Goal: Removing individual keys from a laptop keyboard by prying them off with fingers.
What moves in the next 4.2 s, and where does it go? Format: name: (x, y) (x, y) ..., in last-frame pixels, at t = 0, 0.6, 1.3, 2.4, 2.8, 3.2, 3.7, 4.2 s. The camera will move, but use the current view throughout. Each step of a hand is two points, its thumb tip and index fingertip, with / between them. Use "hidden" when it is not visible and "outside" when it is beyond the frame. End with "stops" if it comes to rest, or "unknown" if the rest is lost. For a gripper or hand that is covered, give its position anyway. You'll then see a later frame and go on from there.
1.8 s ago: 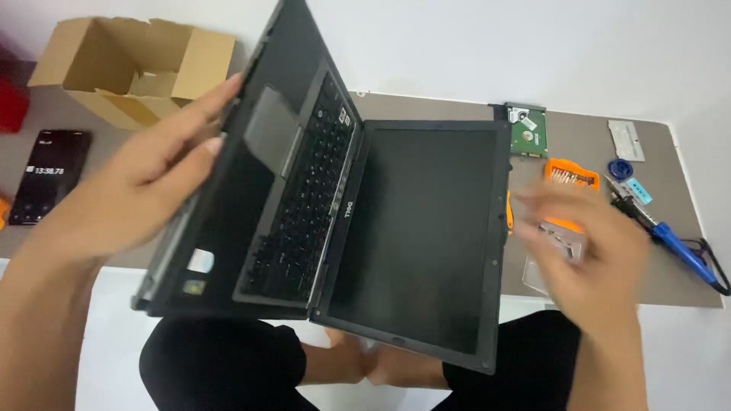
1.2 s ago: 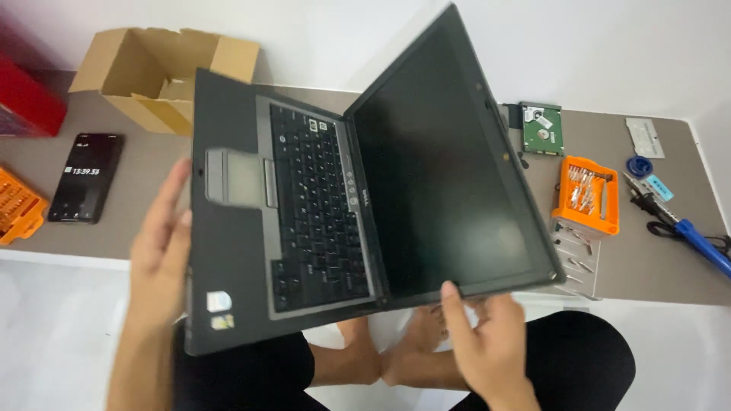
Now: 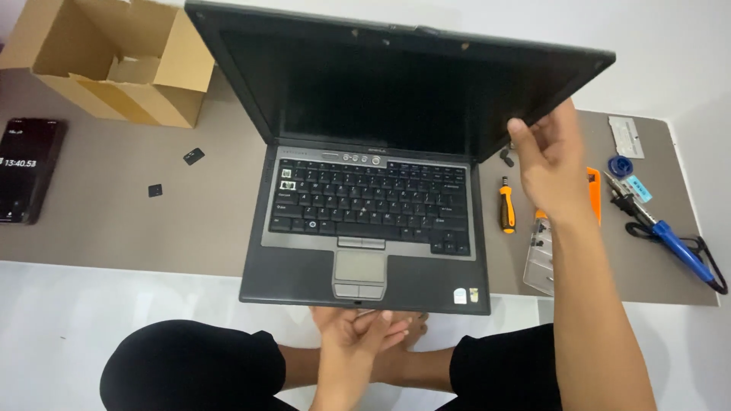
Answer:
left hand: (384, 316)/(387, 315) (351, 227)/(359, 213) (362, 217)/(362, 212) (350, 226)/(356, 207) (345, 227)/(358, 225) (346, 227)/(353, 228) stops
right hand: (512, 127)/(523, 87) (399, 231)/(391, 216) (393, 220)/(389, 213) (410, 222)/(398, 217) (390, 225)/(391, 222) (385, 224)/(399, 230) (394, 223)/(407, 230) (411, 236)/(405, 239)

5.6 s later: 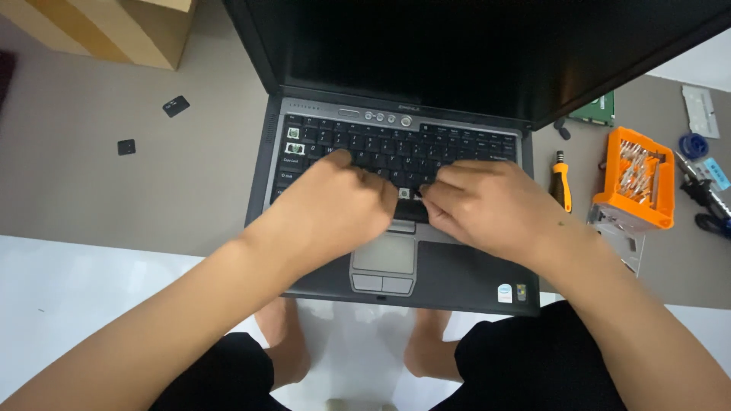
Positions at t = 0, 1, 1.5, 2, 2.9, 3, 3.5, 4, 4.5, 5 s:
left hand: (364, 195)/(358, 203) (363, 178)/(369, 174) (364, 175)/(364, 169) (367, 182)/(360, 186) (362, 176)/(365, 173) (359, 175)/(361, 174) (352, 159)/(358, 155) (334, 160)/(332, 157) (334, 169)/(334, 175) (334, 160)/(334, 162)
right hand: (435, 200)/(436, 195) (434, 198)/(433, 196) (414, 190)/(415, 173) (412, 188)/(424, 189) (411, 177)/(412, 173) (412, 175)/(415, 169) (415, 165)/(412, 156) (391, 172)/(382, 160) (386, 176)/(394, 176) (386, 173)/(396, 171)

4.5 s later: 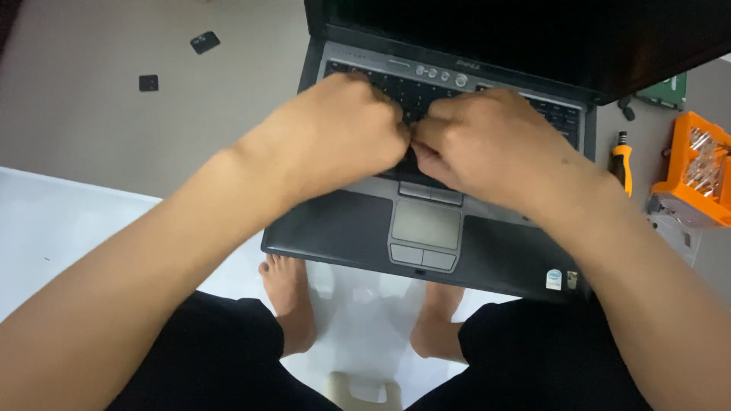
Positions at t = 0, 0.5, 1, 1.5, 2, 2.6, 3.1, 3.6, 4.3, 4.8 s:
left hand: (371, 130)/(370, 137) (374, 119)/(373, 121) (383, 118)/(387, 115) (385, 137)/(386, 125) (383, 120)/(381, 129) (391, 124)/(379, 129) (387, 123)/(387, 121) (393, 119)/(393, 113) (383, 121)/(379, 131) (392, 117)/(394, 120)
right hand: (426, 143)/(434, 143) (426, 140)/(437, 138) (424, 134)/(442, 133) (435, 138)/(429, 126) (430, 139)/(440, 138) (432, 145)/(427, 133) (426, 136)/(423, 132) (451, 124)/(449, 113) (437, 133)/(447, 136) (445, 128)/(448, 126)

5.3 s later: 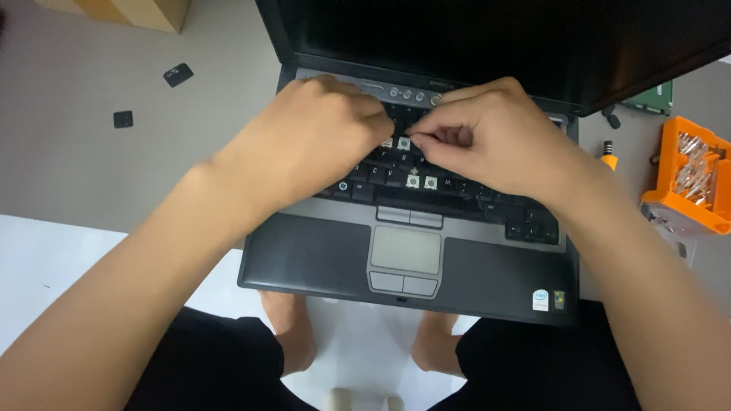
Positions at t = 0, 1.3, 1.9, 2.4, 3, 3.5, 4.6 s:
left hand: (359, 132)/(358, 133) (368, 141)/(377, 131) (368, 168)/(367, 145) (357, 168)/(371, 130) (383, 166)/(381, 147) (363, 160)/(371, 132) (365, 133)/(383, 125)
right hand: (422, 142)/(417, 139) (426, 148)/(412, 135) (431, 168)/(415, 145) (441, 168)/(406, 149) (444, 163)/(413, 151) (444, 163)/(410, 141) (446, 155)/(434, 133)

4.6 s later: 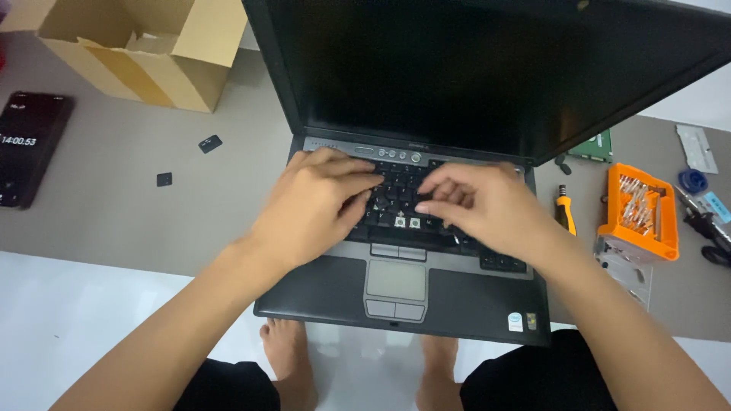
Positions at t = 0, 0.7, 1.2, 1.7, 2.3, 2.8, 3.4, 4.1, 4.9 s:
small black keycap: (424, 199) (418, 207) (421, 199) (436, 190) hidden hidden hidden hidden hidden
left hand: (362, 191)/(377, 184) (409, 210)/(421, 199) (350, 198)/(359, 190) (350, 202)/(360, 197) (350, 204)/(359, 196) (355, 204)/(353, 200) (351, 202)/(352, 200) (354, 203)/(356, 194) (352, 202)/(354, 193)
right hand: (431, 207)/(421, 189) (433, 212)/(424, 196) (437, 206)/(421, 190) (447, 199)/(439, 184) (391, 212)/(387, 207) (392, 217)/(388, 216) (400, 225)/(381, 211) (395, 229)/(380, 202) (408, 223)/(387, 214)

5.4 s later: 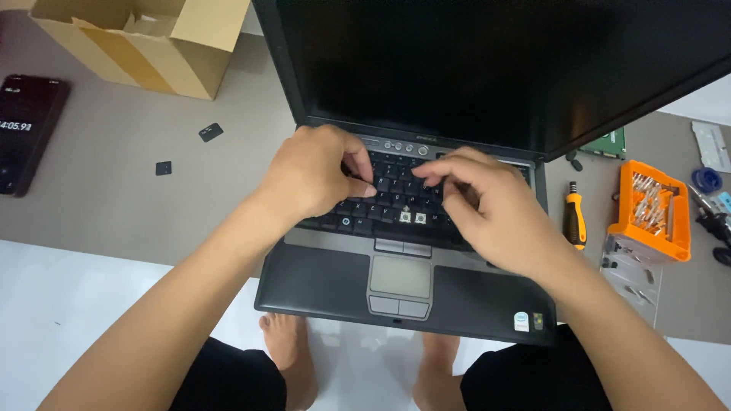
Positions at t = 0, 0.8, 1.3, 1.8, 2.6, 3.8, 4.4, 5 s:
left hand: (362, 193)/(363, 186) (367, 193)/(359, 175) (357, 184)/(361, 178) (365, 195)/(363, 177) (361, 198)/(343, 173) (370, 200)/(358, 172) (367, 201)/(355, 179) (371, 193)/(361, 180)
right hand: (451, 194)/(418, 175) (422, 208)/(390, 202) (416, 207)/(396, 193) (422, 204)/(394, 187) (424, 205)/(393, 192) (417, 205)/(391, 195) stops

